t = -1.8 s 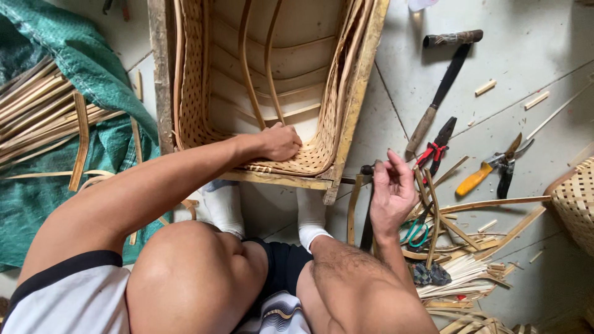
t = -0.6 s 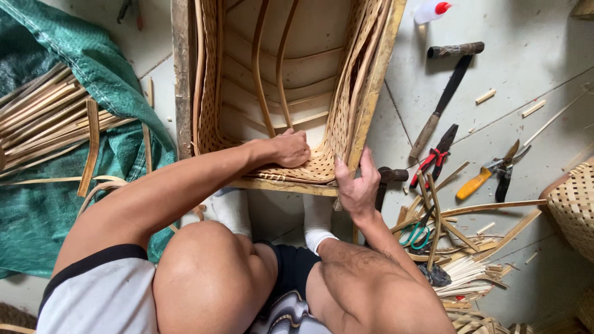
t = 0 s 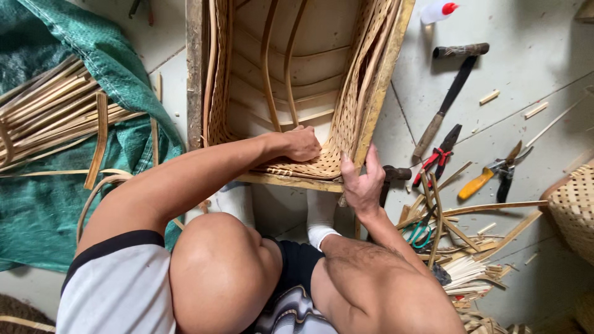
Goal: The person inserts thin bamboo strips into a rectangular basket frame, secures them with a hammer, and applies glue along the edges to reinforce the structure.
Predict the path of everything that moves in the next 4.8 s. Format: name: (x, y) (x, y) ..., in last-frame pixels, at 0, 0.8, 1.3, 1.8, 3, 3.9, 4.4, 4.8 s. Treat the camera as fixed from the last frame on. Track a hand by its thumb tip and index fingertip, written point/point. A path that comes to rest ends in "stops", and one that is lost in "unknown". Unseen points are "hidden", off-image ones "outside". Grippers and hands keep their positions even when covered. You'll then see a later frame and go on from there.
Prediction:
woven basket in wooden frame: (291, 76) (286, 71) (303, 62) (292, 31) (291, 39) (315, 56) (306, 53) (310, 63)
glue bottle with red cap: (437, 12) (437, 12) outside (327, 70) hidden outside outside outside
left hand: (319, 154)/(310, 161) (312, 150)/(315, 154) (312, 153)/(311, 155) (276, 172)/(269, 146) (260, 149)/(267, 133) (233, 117)/(184, 76) (225, 121)/(208, 90) (250, 128)/(216, 95)
right hand: (345, 153)/(356, 138) (428, 85)/(427, 80) outside (350, 87)/(339, 73) (338, 115)/(342, 106) outside (447, 60)/(442, 44) (380, 115)/(387, 89)

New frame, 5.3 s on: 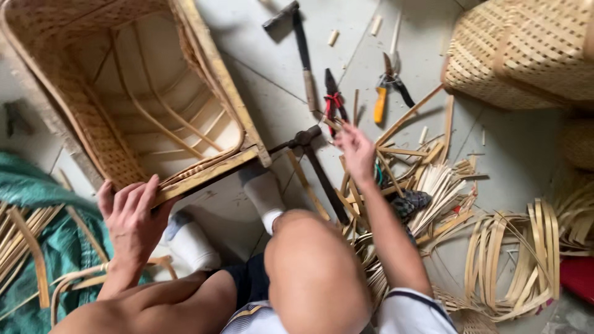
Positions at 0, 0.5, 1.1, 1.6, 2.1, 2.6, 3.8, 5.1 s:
woven basket in wooden frame: (139, 93) (147, 96) (141, 109) (139, 98) (138, 101) (126, 95) (125, 98) (122, 93)
long knife with wooden handle: (305, 65) (307, 77) (247, 184) (259, 159) (251, 181) (142, 217) (37, 116) outside
left hand: (172, 198)/(158, 176) (189, 192)/(163, 168) (225, 171)/(218, 143) (222, 166)/(221, 137) (217, 163)/(218, 135) (88, 168)/(57, 149) (134, 168)/(64, 153) (126, 163)/(62, 148)
right hand: (344, 134)/(343, 124) (304, 78)/(320, 66) (285, 180)/(270, 153) (255, 152)/(265, 147) (269, 161)/(248, 145) (208, 209)/(188, 181) (97, 116)/(87, 107) outside

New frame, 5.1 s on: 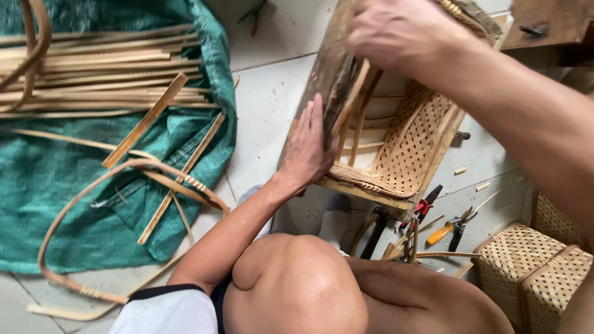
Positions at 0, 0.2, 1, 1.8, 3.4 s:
woven basket in wooden frame: (390, 107) (400, 101) (398, 106) (402, 111) (358, 116)
long knife with wooden handle: (447, 21) outside outside outside (493, 59)
left hand: (331, 140)/(313, 93) (345, 140)/(313, 87) (368, 86)/(335, 31) (356, 93)/(340, 41) (406, 44)/(422, 10)
right hand: (373, 41)/(387, 38) (489, 0)/outside outside outside (505, 58)/(500, 61)

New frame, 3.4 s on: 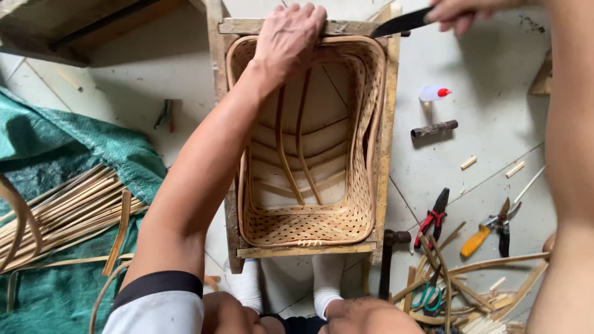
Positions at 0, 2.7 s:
long knife with wooden handle: (418, 19) (335, 12)
left hand: (316, 50)/(311, 11) (271, 48)/(268, 15)
right hand: (429, 11)/(430, 15) outside

